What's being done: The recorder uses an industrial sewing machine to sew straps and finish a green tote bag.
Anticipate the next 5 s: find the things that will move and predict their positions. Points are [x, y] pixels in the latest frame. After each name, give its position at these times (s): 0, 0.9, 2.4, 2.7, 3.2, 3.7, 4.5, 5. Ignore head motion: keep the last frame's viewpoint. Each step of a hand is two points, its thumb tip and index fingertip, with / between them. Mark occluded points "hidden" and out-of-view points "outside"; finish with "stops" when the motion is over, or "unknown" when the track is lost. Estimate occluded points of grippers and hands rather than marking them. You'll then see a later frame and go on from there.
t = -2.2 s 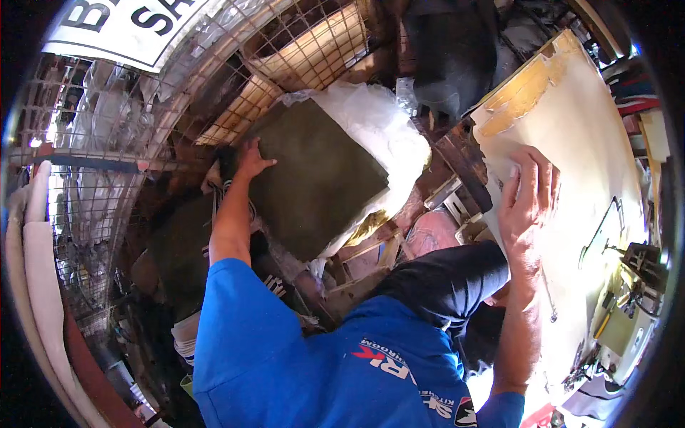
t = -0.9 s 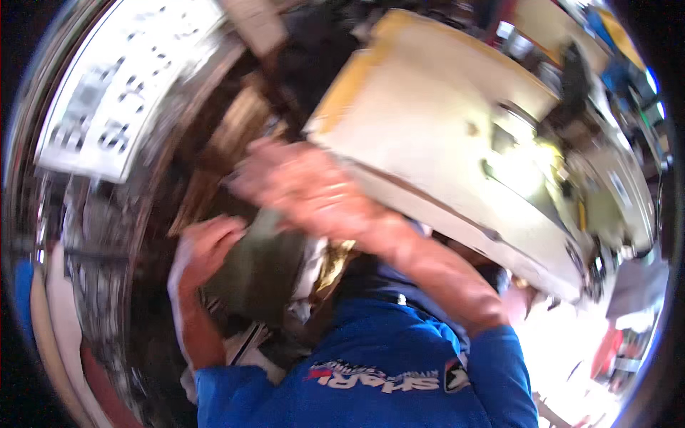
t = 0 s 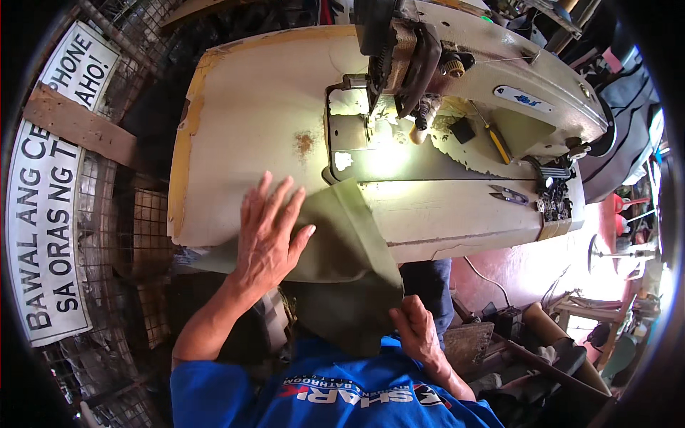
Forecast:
olive green fabric panel: [337, 262] [312, 207] [302, 190] [308, 194] stops
left hand: [310, 227]/[302, 189] [324, 158]/[327, 120] [182, 248]/[167, 218] [166, 403]/[161, 396] [252, 419]/[238, 417] [256, 423]/[245, 419] [237, 425]/[230, 423] [192, 395]/[196, 390]
right hand: [393, 313]/[398, 309] [402, 217]/[405, 186] [441, 162]/[432, 145] [452, 144]/[446, 129] stops

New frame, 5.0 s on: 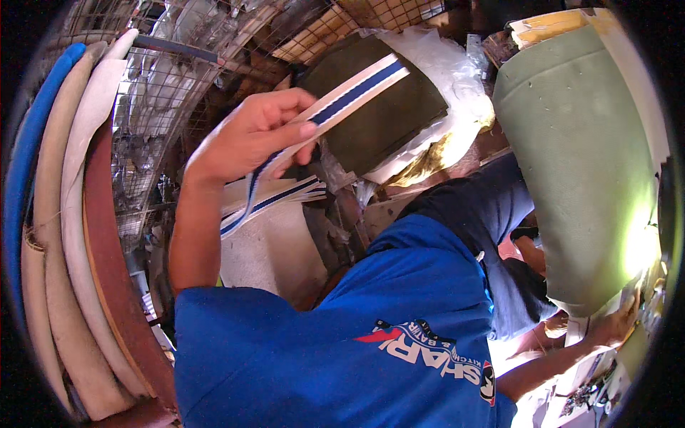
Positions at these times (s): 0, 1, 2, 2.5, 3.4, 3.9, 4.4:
blue and white striped strap: [273, 155] [620, 310] [617, 265] [602, 290] [624, 291] [630, 294] [639, 298]
left hand: [321, 128]/[324, 127] [532, 293]/[525, 289] [589, 94]/[592, 93] [585, 223]/[592, 210] [644, 240]/[641, 244] [644, 241]/[641, 244] [642, 231]/[640, 237]
right hand: [635, 297]/[641, 286] [619, 300]/[613, 285] [567, 401]/[565, 400] [595, 342]/[592, 335] [631, 272]/[617, 279] [638, 250]/[639, 247] [636, 251]/[633, 256]

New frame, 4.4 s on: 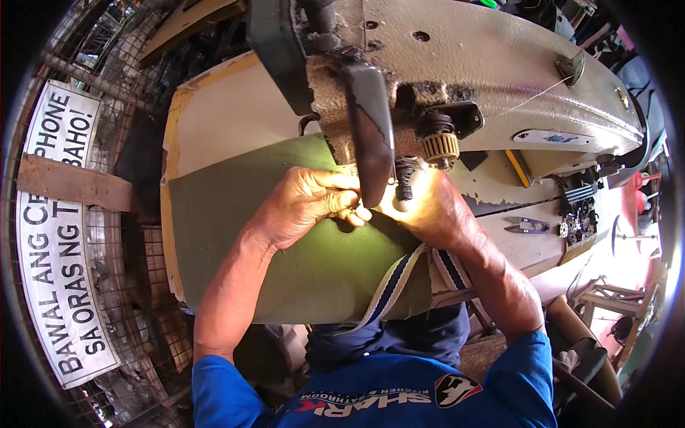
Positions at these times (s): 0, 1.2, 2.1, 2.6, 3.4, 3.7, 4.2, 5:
blue and white striped strap: [398, 276] [398, 278] [397, 281] [390, 287] [410, 281] [414, 277] [410, 271] [410, 277]
left hand: [353, 196]/[370, 185] [359, 196]/[363, 198] [352, 187]/[357, 191] [363, 206]/[364, 219] [330, 208]/[325, 197] [322, 207]/[324, 196] [337, 233]/[344, 216] [344, 226]/[354, 208]
right hand: [380, 205]/[391, 201] [377, 206]/[380, 199] [382, 210]/[385, 198] [384, 225]/[372, 199] [378, 204]/[381, 196] [382, 194]/[382, 183] [381, 190]/[376, 176] [399, 195]/[391, 172]

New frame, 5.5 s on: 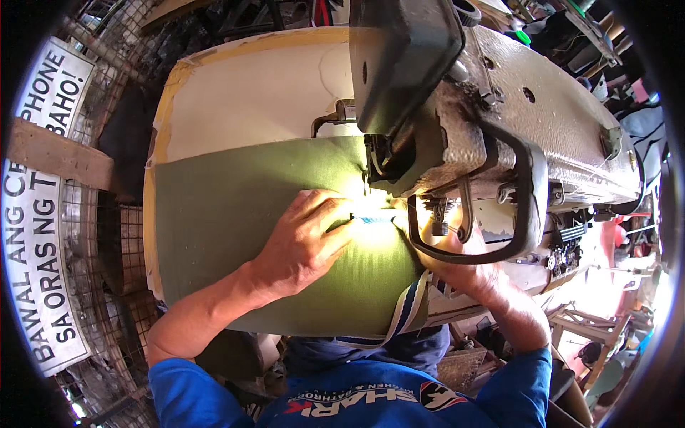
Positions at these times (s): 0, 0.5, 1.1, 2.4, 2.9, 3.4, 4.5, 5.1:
left hand: [344, 243]/[360, 224] [354, 237]/[361, 219] [346, 238]/[363, 214] [348, 240]/[366, 223] [352, 250]/[371, 228] [352, 259]/[363, 228] [360, 285]/[364, 230] [356, 267]/[360, 208]
right hand: [416, 242]/[403, 220] [417, 242]/[414, 230] [423, 243]/[411, 231] [404, 241]/[380, 225] [411, 234]/[402, 215] [404, 230]/[413, 212] [416, 249]/[404, 228] [424, 235]/[412, 225]

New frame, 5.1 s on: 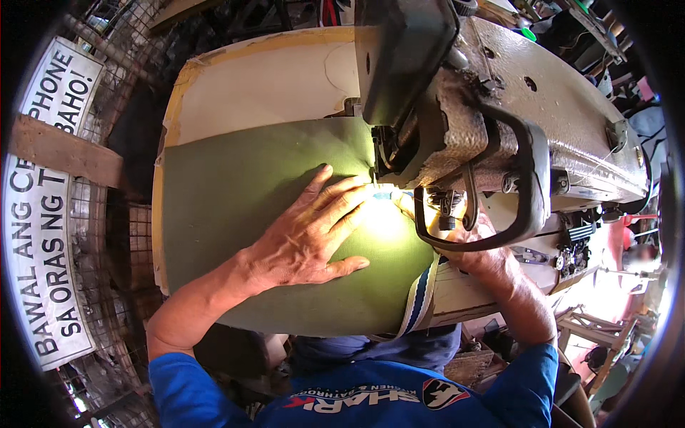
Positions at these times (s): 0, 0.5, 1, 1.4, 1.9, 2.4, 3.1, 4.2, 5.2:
left hand: [363, 265]/[368, 205] [362, 259]/[369, 201] [361, 251]/[369, 197] [361, 246]/[367, 203] [361, 246]/[372, 194] [362, 241]/[368, 191] [359, 240]/[369, 188] [346, 200]/[364, 188] [342, 219]/[367, 193]
right hand: [432, 233]/[421, 223] [424, 224]/[428, 218] [417, 209]/[421, 206] [420, 207]/[423, 206] [420, 209]/[430, 206] [421, 207]/[428, 202] [462, 234]/[458, 208] [408, 210]/[406, 198] [422, 234]/[418, 222]

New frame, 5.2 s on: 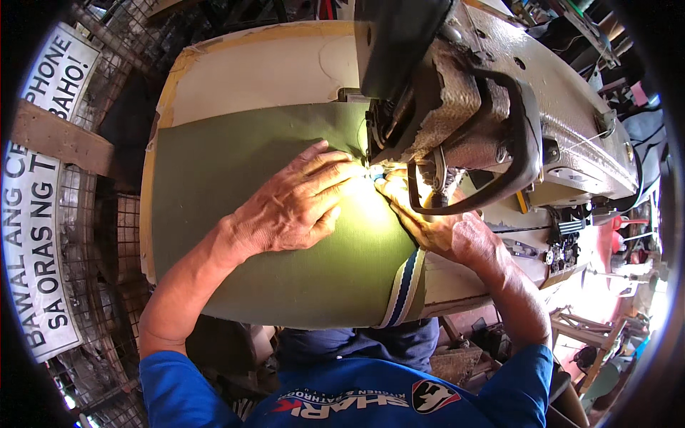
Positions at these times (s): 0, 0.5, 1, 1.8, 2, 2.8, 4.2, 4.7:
olive green fabric panel: [287, 217] [287, 213] [288, 213] [290, 210] [289, 211] [289, 212] [371, 240] [385, 241]
blue and white striped strap: [410, 267] [415, 264] [420, 249] [422, 246] [421, 247] [419, 250] [476, 178] [471, 168]
left hand: [332, 206]/[359, 180] [332, 197]/[360, 174] [335, 193]/[362, 169] [331, 192]/[360, 166] [332, 196]/[363, 169] [336, 190]/[362, 168] [332, 206]/[344, 176] [344, 205]/[349, 178]
right hand: [412, 224]/[408, 212] [416, 224]/[427, 214] [652, 144]/[651, 125] [616, 221]/[623, 210] [643, 187]/[647, 170] [603, 205]/[620, 202] [463, 260]/[495, 227] [506, 225]/[519, 182]

